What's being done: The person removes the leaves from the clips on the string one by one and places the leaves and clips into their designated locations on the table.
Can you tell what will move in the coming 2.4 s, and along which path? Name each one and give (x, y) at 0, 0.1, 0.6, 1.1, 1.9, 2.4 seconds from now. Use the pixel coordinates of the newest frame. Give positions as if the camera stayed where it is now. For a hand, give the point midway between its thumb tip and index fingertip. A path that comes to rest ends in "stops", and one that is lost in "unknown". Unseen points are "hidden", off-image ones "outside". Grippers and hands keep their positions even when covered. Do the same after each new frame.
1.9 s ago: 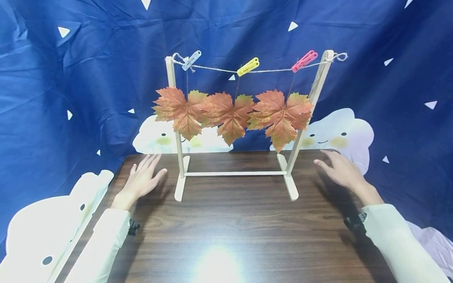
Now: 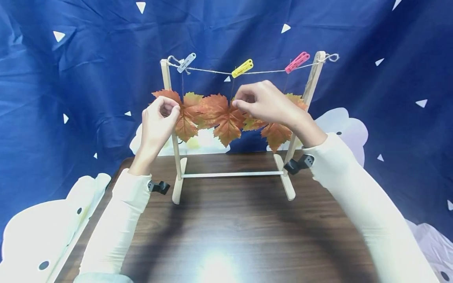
left hand: (182, 107) (183, 104) (182, 92) (184, 80) (188, 78) (189, 78)
right hand: (239, 105) (236, 101) (215, 80) (202, 53) (193, 57) (192, 60)

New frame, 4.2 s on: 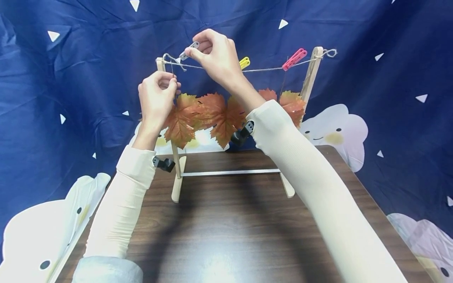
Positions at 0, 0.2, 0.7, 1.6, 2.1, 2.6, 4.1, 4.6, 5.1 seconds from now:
orange maple leaf: (180, 121) (178, 123) (173, 127) (178, 138) (191, 145) (206, 154) (235, 173) (234, 177) (231, 183)
light blue clothespin: (188, 52) (186, 55) (198, 55) (226, 83) (244, 93) (265, 104) (313, 127) (315, 139) (311, 151)
left hand: (181, 78) (178, 79) (173, 84) (176, 98) (188, 106) (202, 118) (216, 150) (210, 161) (206, 170)
right hand: (196, 46) (196, 45) (204, 51) (232, 82) (247, 95) (269, 105) (315, 128) (318, 140) (314, 151)

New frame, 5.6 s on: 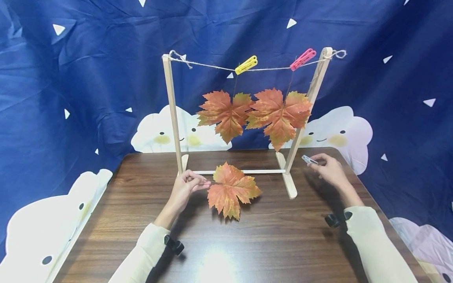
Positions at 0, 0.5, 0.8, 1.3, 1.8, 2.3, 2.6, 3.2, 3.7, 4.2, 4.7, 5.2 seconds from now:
orange maple leaf: (231, 190) (226, 195) (226, 196) stops
light blue clothespin: (310, 160) (306, 168) (305, 169) (305, 170) (306, 172) stops
left hand: (207, 179) (203, 186) (202, 191) (200, 200) (200, 201) (200, 201) (199, 201) (194, 186) (194, 174) (197, 162) (206, 144) (216, 125)
right hand: (315, 161) (312, 169) (311, 170) (310, 172) (311, 173) (312, 173) (312, 172) (316, 164) (316, 155) (307, 146) (289, 132) (275, 124)

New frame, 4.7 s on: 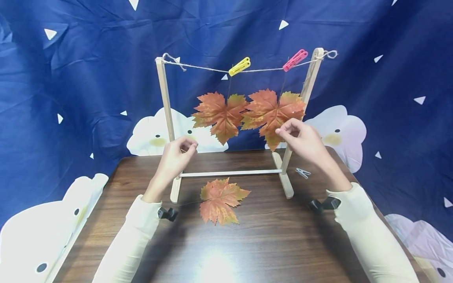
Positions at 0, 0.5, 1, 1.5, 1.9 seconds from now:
left hand: (201, 145) (211, 126) (219, 112) (226, 98) (230, 88)
right hand: (283, 132) (270, 124) (261, 111) (254, 90) (254, 70)

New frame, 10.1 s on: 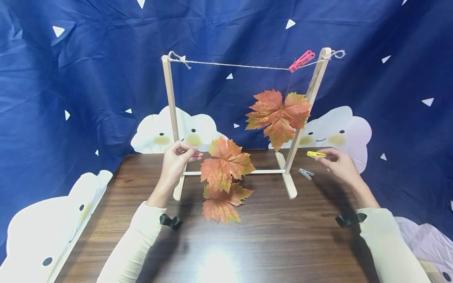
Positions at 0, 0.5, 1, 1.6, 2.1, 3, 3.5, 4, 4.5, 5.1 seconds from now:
orange maple leaf: (226, 164) (227, 169) (224, 176) (225, 190) (225, 192) stops
yellow clothespin: (316, 155) (309, 168) (303, 179) stops
left hand: (200, 149) (197, 160) (195, 173) (197, 186) (199, 194) (197, 195) (200, 188) (205, 171) (215, 155) (240, 132)
right hand: (323, 155) (316, 169) (309, 180) (307, 181) (308, 181) (308, 181) (313, 170) (314, 151) (314, 133) (314, 108)

